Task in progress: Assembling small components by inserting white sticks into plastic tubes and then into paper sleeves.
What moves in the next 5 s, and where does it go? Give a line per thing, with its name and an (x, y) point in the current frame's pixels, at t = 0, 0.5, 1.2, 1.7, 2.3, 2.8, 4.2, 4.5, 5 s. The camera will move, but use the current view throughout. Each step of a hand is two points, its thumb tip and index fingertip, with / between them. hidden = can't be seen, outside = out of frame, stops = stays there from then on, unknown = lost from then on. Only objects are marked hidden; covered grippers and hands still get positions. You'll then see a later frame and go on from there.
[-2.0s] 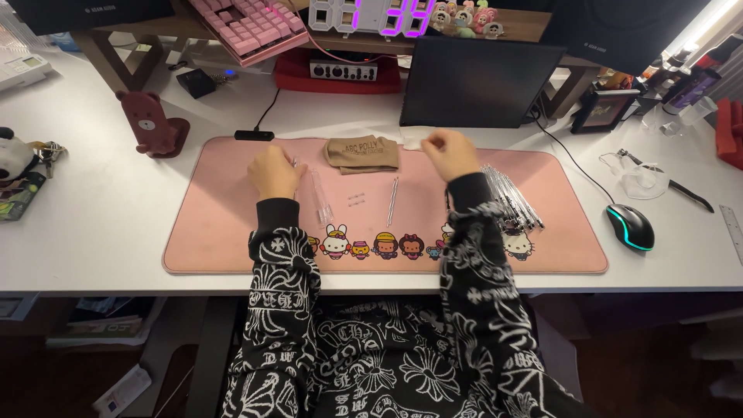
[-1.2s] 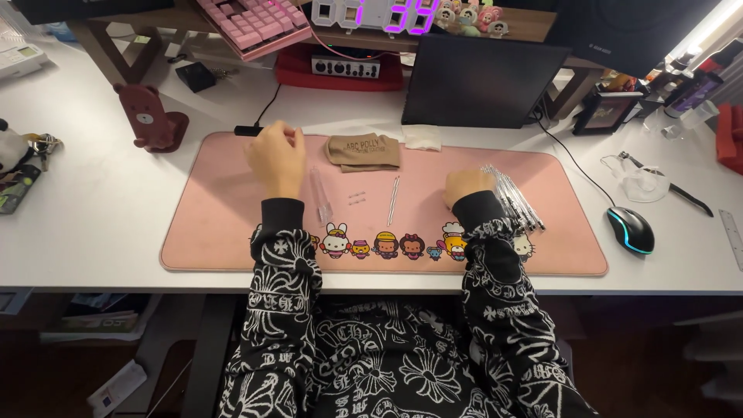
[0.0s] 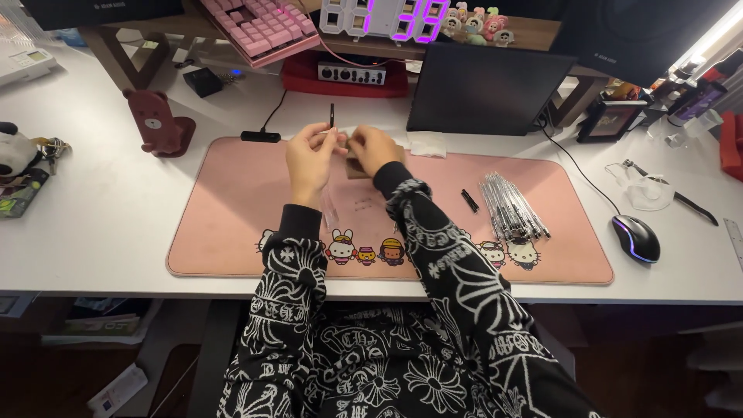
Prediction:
brown printed cloth: (356, 164) (395, 142) (393, 143) (394, 149) stops
small black pen insert: (332, 117) hidden hidden (382, 141) (383, 145) (382, 145) hidden (384, 144) (386, 142)
left hand: (337, 130)/(333, 124) (386, 150)/(383, 147) (390, 156)/(387, 150) (378, 144)/(378, 138) stops
right hand: (350, 144)/(352, 141) (398, 132)/(396, 130) (394, 139)/(389, 137) (389, 140)/(384, 136) (389, 143)/(384, 144) (386, 142)/(383, 144) (389, 143)/(386, 147) (393, 143)/(393, 144) (398, 142)/(396, 143)

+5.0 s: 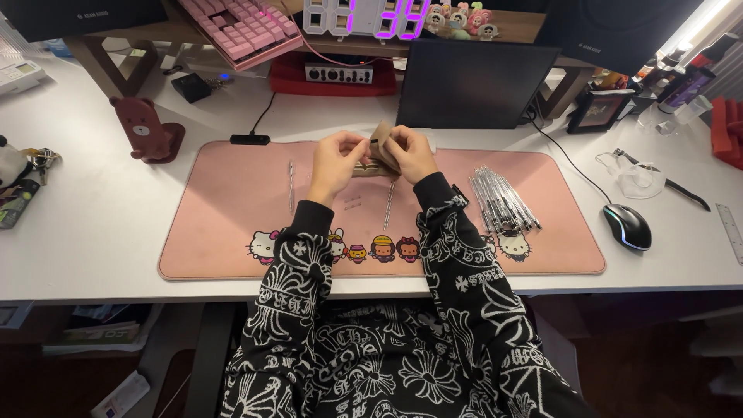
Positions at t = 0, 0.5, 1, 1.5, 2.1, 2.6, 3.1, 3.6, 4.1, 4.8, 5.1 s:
left hand: (369, 142)/(368, 139) (365, 142)/(363, 139) (368, 142)/(366, 139) (365, 136)/(361, 130) (363, 139)/(364, 133) (375, 149)/(371, 143) (365, 141)/(370, 156) (374, 146)/(373, 149) (368, 142)/(371, 153) (380, 147)/(380, 154) (383, 153)/(379, 155)

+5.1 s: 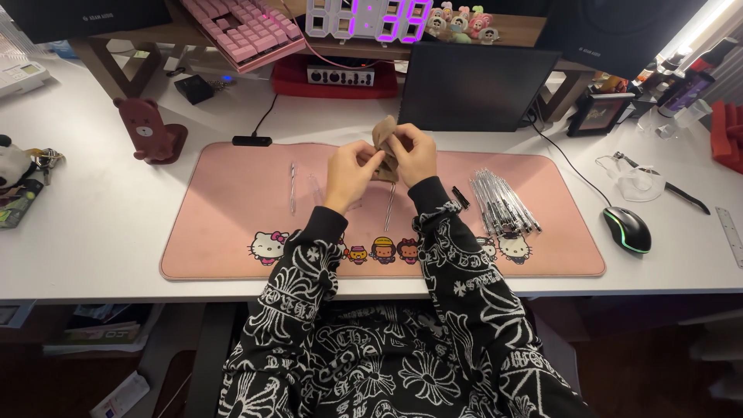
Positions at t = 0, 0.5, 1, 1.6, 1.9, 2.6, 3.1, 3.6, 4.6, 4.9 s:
brown printed cloth: (385, 142) (395, 143) (368, 157) stops
small black pen insert: hidden (357, 126) (374, 142) (383, 141) (383, 142) (404, 128) (402, 131) (404, 133) (386, 139) (383, 139)
clear plastic pen barrel: (293, 187) (293, 187) (293, 187) (293, 187) (291, 171) (369, 149) (377, 171) (380, 168) (372, 170) (371, 169)
left hand: (384, 155)/(380, 157) (356, 135)/(356, 144) (371, 154)/(370, 157) (290, 164)/(277, 165) (291, 169)/(282, 175) (376, 137)/(375, 129) (390, 156)/(390, 150) (391, 163)/(394, 154) (384, 155)/(387, 148) (382, 151)/(384, 147)
right hand: (387, 135)/(387, 135) (409, 126)/(408, 122) (378, 137)/(374, 129) (390, 130)/(389, 124) (391, 130)/(390, 123) (417, 116)/(414, 107) (412, 116)/(410, 110) (416, 114)/(414, 109) (389, 125)/(386, 125) (389, 126)/(384, 126)

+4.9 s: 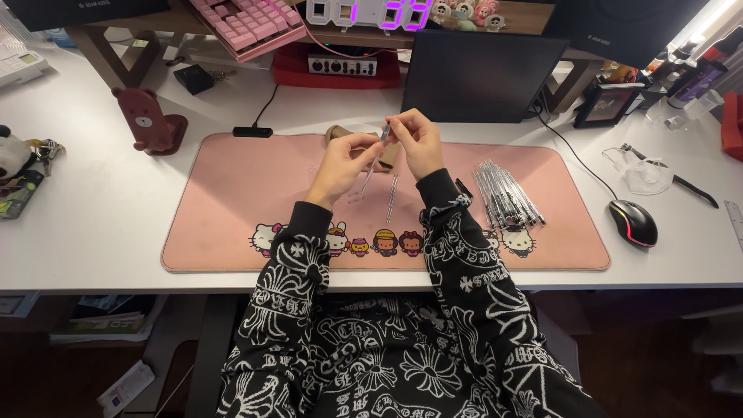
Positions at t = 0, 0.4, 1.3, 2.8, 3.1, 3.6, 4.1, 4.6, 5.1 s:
small black pen insert: (385, 131) (384, 129) (404, 118) (377, 144) (377, 145) (353, 177) (359, 139) (458, 186) hidden
clear plastic pen barrel: (373, 163) (373, 159) (376, 126) (353, 128) (353, 128) (368, 152) (385, 126) (453, 152) hidden
left hand: (384, 144)/(387, 139) (383, 142)/(385, 137) (335, 113)/(365, 124) (346, 117)/(359, 121) (344, 118)/(356, 121) (370, 137)/(379, 146) (356, 125)/(370, 127) (364, 160)/(368, 153) (304, 181)/(288, 184)
right hand: (392, 119)/(386, 118) (398, 117)/(385, 114) (418, 108)/(414, 110) (390, 128)/(360, 129) (390, 126)/(359, 130) (383, 124)/(368, 120) (409, 113)/(396, 111) (445, 138)/(447, 129) (473, 177)/(485, 165)

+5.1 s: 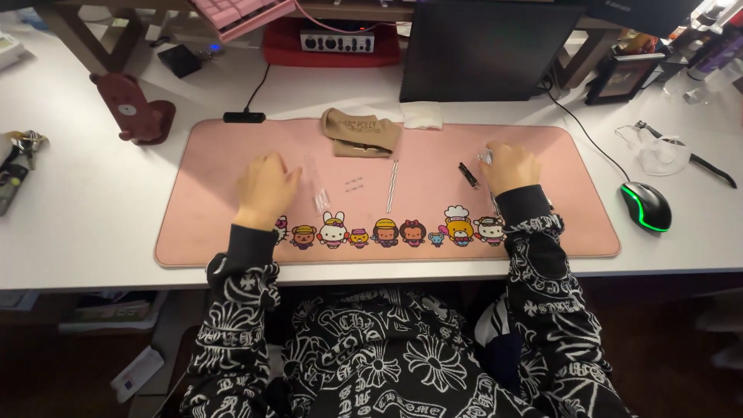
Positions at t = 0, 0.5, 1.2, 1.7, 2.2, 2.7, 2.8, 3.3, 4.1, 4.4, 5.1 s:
brown printed cloth: (361, 132) (361, 132) (349, 124) (388, 120) (391, 122) (382, 123) (384, 125) (397, 119) (390, 120) (394, 120) (387, 121)
clear plastic pen barrel: (316, 186) (316, 186) (308, 133) (387, 90) (393, 103) (390, 95) (391, 97) (387, 125) (367, 112) (343, 108) (374, 133)
left hand: (298, 170)/(282, 173) (304, 179)/(294, 180) (307, 144)/(299, 149) (376, 115)/(375, 112) (380, 133)/(375, 128) (378, 135)/(371, 128) (380, 137)/(371, 129) (385, 136)/(379, 129) (372, 115)/(372, 102) (344, 98)/(355, 102) (379, 125)/(385, 136)
right hand: (477, 160)/(489, 147) (401, 156)/(407, 139) (352, 109)/(353, 103) (386, 114)/(382, 109) (392, 105)/(386, 98) (381, 113)/(375, 108) (385, 111)/(376, 108) (413, 96)/(406, 92) (402, 100)/(396, 96) (403, 99)/(397, 96) (392, 109)/(383, 103)

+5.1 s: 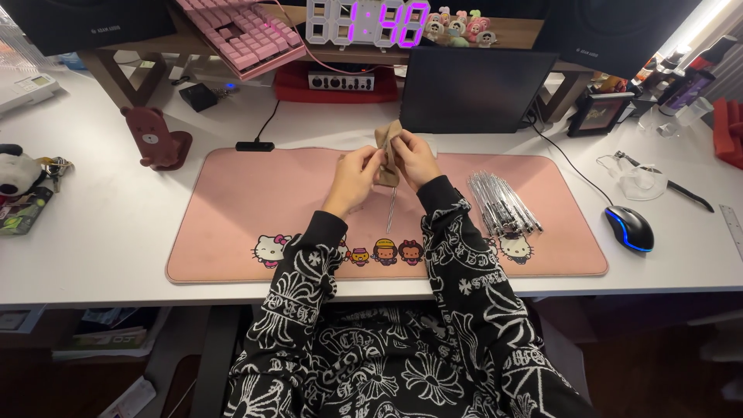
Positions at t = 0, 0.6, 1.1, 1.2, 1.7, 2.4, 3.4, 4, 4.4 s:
brown printed cloth: (388, 147) (388, 149) (398, 150) (397, 149) (367, 160) (372, 166) stops
clear plastic pen barrel: (376, 159) (382, 159) (388, 158) (384, 152) (346, 126) (344, 127) (376, 154) stops
small metal spring: (356, 204) (356, 204) (356, 204) (356, 204) (356, 204) (356, 200) (397, 131) (395, 127) (392, 127)
left hand: (380, 152)/(386, 161) (382, 156)/(388, 165) (386, 163)/(389, 170) (380, 157)/(387, 162) (345, 129)/(358, 135) (343, 130)/(357, 136) (372, 156)/(385, 164) stops
right hand: (392, 139)/(384, 134) (394, 138)/(386, 139) (411, 130)/(405, 128) (404, 133)/(399, 134) (368, 155)/(367, 143) (355, 193)/(356, 189) (405, 126)/(405, 114) (400, 127)/(398, 117) (399, 126)/(394, 117)

